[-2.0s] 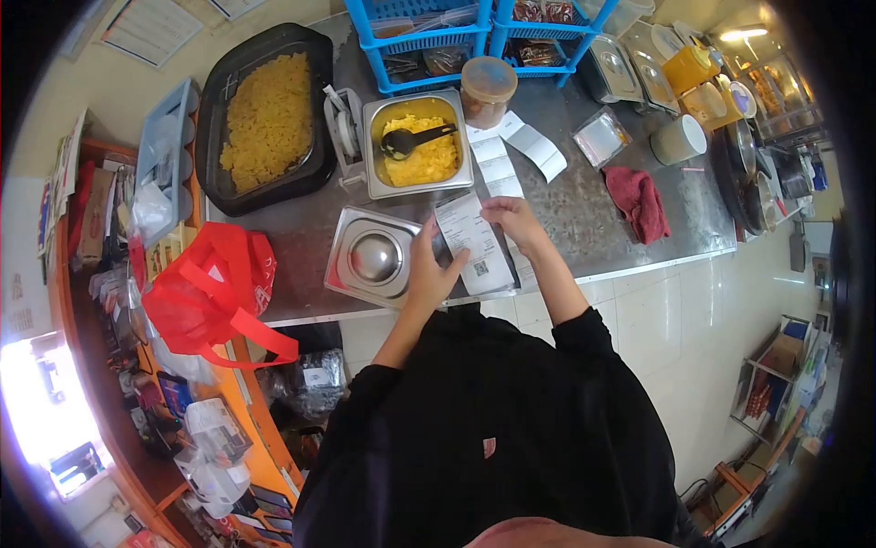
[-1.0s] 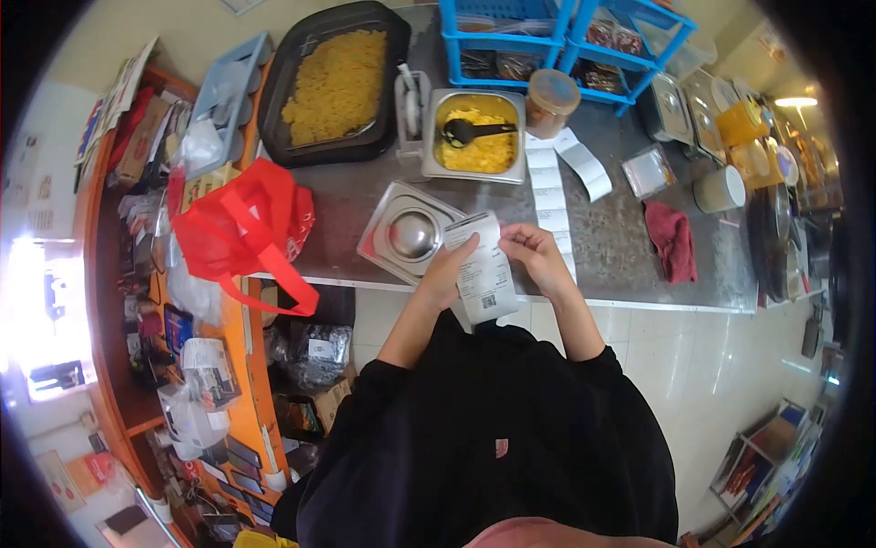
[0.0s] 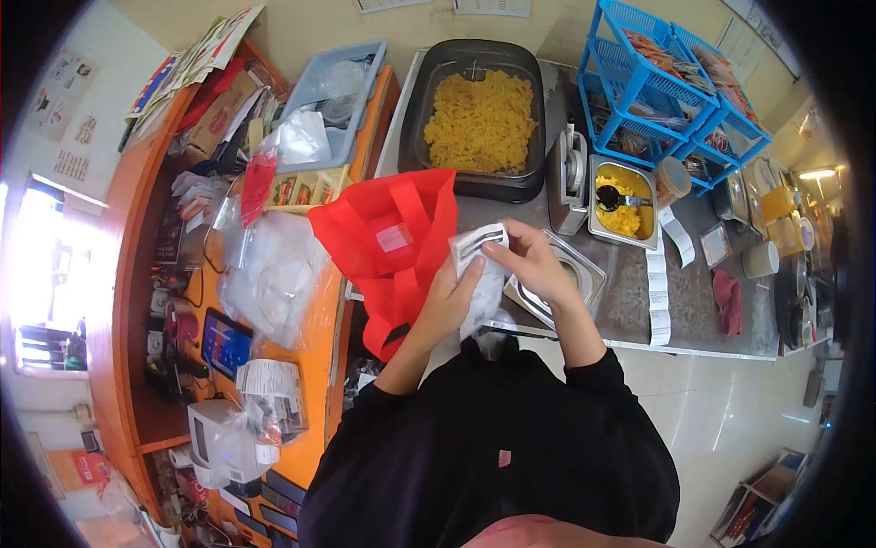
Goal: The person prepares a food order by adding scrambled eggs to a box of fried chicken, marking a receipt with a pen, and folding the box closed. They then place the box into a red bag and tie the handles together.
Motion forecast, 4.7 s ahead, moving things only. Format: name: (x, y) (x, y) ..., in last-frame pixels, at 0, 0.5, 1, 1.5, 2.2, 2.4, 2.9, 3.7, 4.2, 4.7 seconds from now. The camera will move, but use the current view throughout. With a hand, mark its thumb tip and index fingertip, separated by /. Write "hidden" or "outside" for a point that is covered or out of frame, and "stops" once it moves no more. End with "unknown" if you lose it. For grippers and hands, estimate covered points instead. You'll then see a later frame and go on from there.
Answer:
white paper receipt: (482, 274) (532, 285) (485, 259) (579, 264) (538, 289) (414, 203) (368, 189) (470, 278) (461, 259) (415, 232)
red tote bag: (389, 240) (392, 238) (370, 246) (376, 260) (324, 229) (325, 217) (362, 215) (404, 230) (400, 243) (390, 257)
left hand: (479, 266)/(482, 246) (375, 245)/(381, 230) (242, 120)/(268, 117) (245, 123)/(245, 105) (225, 135)/(220, 103) (232, 139)/(240, 98) (412, 284)/(339, 217) (419, 243)/(414, 217) (411, 231)/(408, 221) (413, 233)/(399, 216)
right hand: (492, 243)/(490, 235) (499, 256)/(483, 234) (427, 236)/(406, 208) (488, 333)/(432, 322) (470, 335)/(452, 325) (355, 152)/(347, 148) (298, 139)/(294, 151) (422, 230)/(416, 224) (453, 204)/(452, 224) (412, 194)/(433, 205)

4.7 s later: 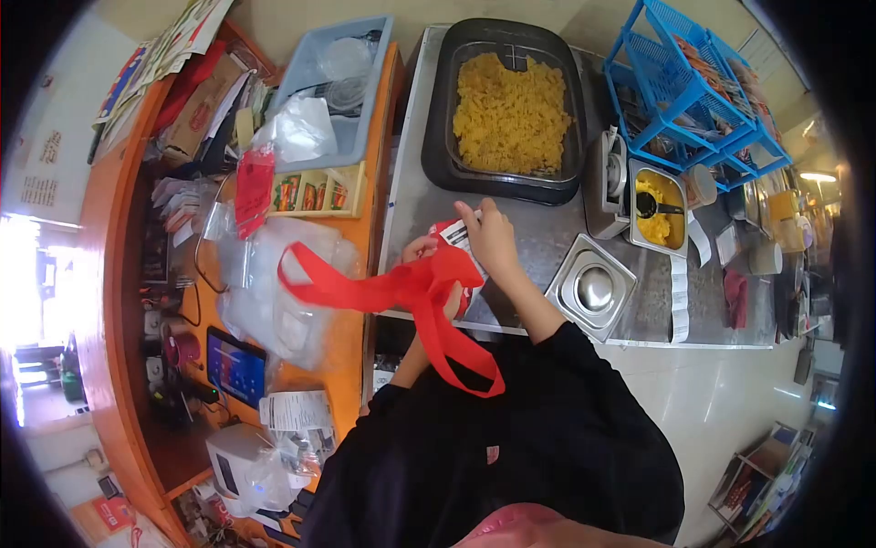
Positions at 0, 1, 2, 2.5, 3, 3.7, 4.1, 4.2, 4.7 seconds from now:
white paper receipt: (461, 248) (485, 270) (483, 270) (483, 270) (483, 280) (481, 276) (488, 262) stops
piece of clear tape: hidden hidden (621, 228) (620, 228) (452, 223) (447, 226) hidden hidden hidden
right hand: (458, 205)/(478, 216) (619, 214)/(624, 219) (621, 240)/(617, 245) (620, 241)/(621, 240) (469, 223)/(465, 222) (458, 219)/(456, 216) (417, 177)/(409, 168) (366, 167)/(357, 160) (330, 189)/(329, 185)

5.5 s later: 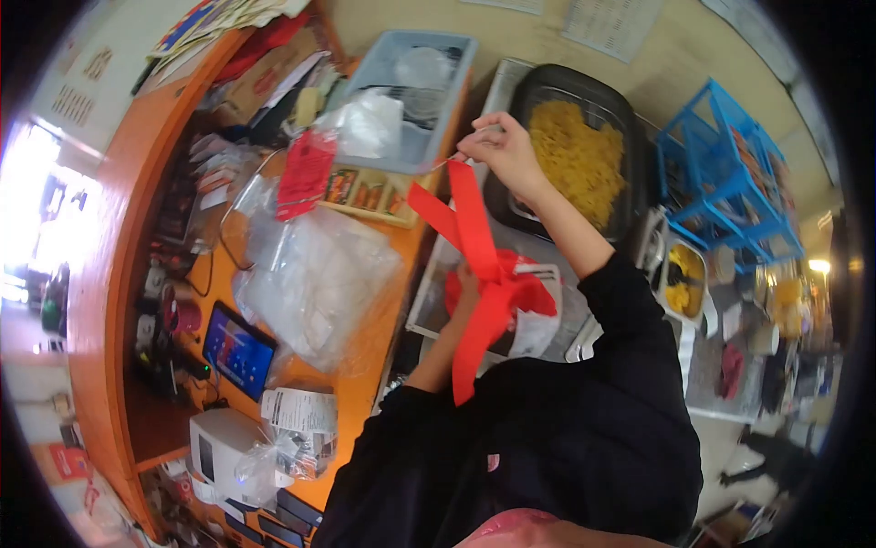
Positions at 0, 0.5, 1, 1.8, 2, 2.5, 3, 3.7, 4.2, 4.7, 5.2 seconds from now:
white paper receipt: (539, 308) (609, 323) (624, 312) (659, 343) (653, 346) (654, 337) (636, 367) (636, 367) hidden hidden hidden
red tote bag: (498, 290) (502, 289) (502, 291) (528, 308) (531, 305) (533, 305) (555, 320) (555, 320) (555, 320) (522, 337) (538, 319)
thin twist tie: (458, 155) (579, 276) (583, 271) (589, 266) (593, 277) (601, 303) (625, 288) (658, 244) hidden hidden hidden
small clear plastic bag: hidden hidden hidden hidden hidden hidden hidden (344, 117) (440, 99) (549, 328) (529, 319)
left hand: (505, 278)/(511, 267) (521, 283)/(520, 270) (515, 286)/(513, 272) (541, 310)/(542, 295) (543, 310)/(542, 295) (546, 309)/(543, 297) (479, 279)/(482, 236) (324, 113)/(315, 120) (431, 23)/(423, 44) (511, 296)/(509, 256) (530, 268)/(539, 247)
right hand: (467, 149)/(474, 133) (580, 279)/(596, 260) (562, 297)/(572, 284) (575, 285)/(566, 282) (574, 276)/(564, 273) (598, 306)/(583, 305) (611, 285)/(608, 271) (641, 241)/(640, 230) (471, 107)/(464, 76) (573, 329)/(569, 317) (557, 350)/(555, 347)

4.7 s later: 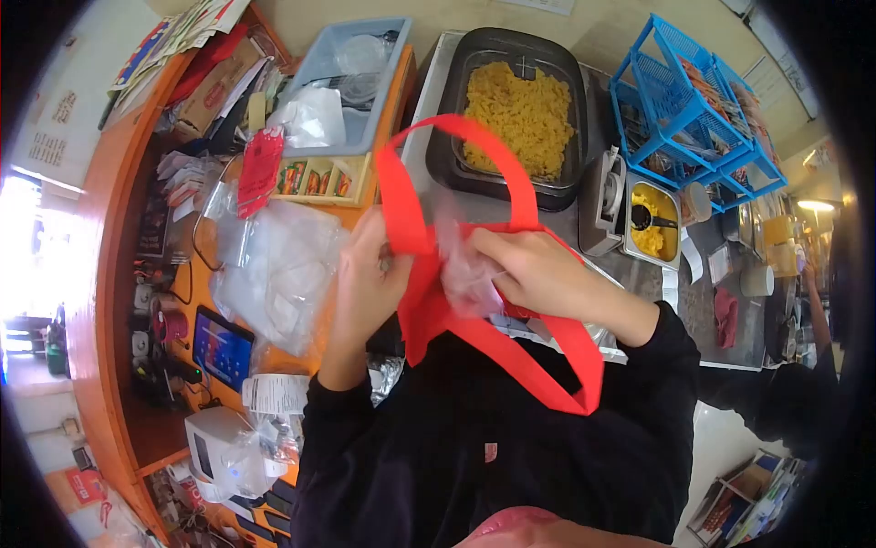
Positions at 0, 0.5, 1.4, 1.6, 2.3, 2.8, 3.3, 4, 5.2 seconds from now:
red tote bag: (458, 290) (484, 273) (470, 287) (480, 288) (484, 288) (503, 269) (479, 257) (487, 245) (480, 231)
left hand: (421, 244)/(408, 203) (430, 211)/(434, 189) (434, 369)/(437, 352) (431, 340)/(426, 331) (430, 309)/(428, 304) (412, 314)/(409, 232) (526, 291)/(507, 227) (500, 250)/(494, 229) (506, 234)/(499, 217)
right hand: (493, 269)/(485, 257) (503, 301)/(503, 299) (445, 284)/(442, 277) (464, 286)/(462, 278) (592, 330)/(542, 315) (606, 269)/(614, 250) (416, 243)/(403, 234) (492, 285)/(500, 228) (543, 240)/(548, 244)

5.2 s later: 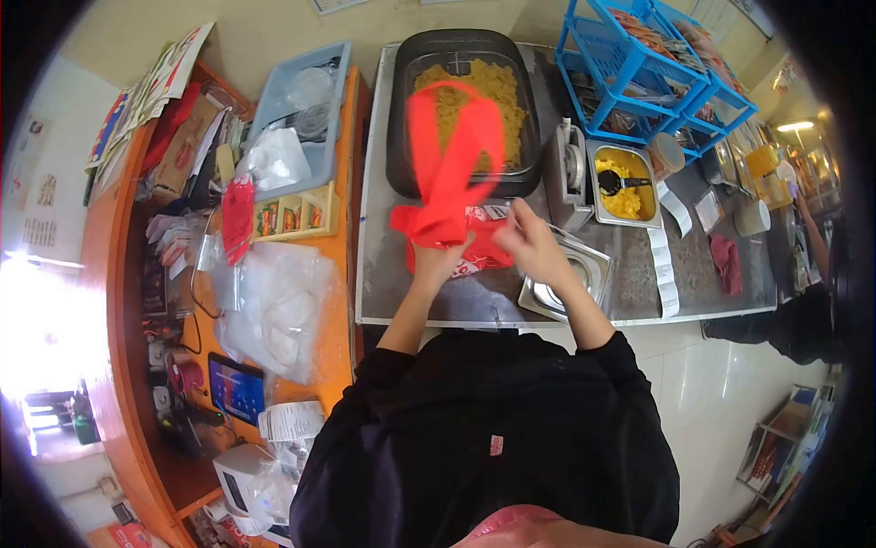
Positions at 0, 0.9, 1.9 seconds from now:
red tote bag: (449, 233) (480, 219) (485, 218)
left hand: (468, 231)/(458, 216) (488, 218)/(480, 210) (487, 239)/(468, 210)
right hand: (498, 230)/(506, 232) (476, 269)/(483, 266) (444, 239)/(451, 232)

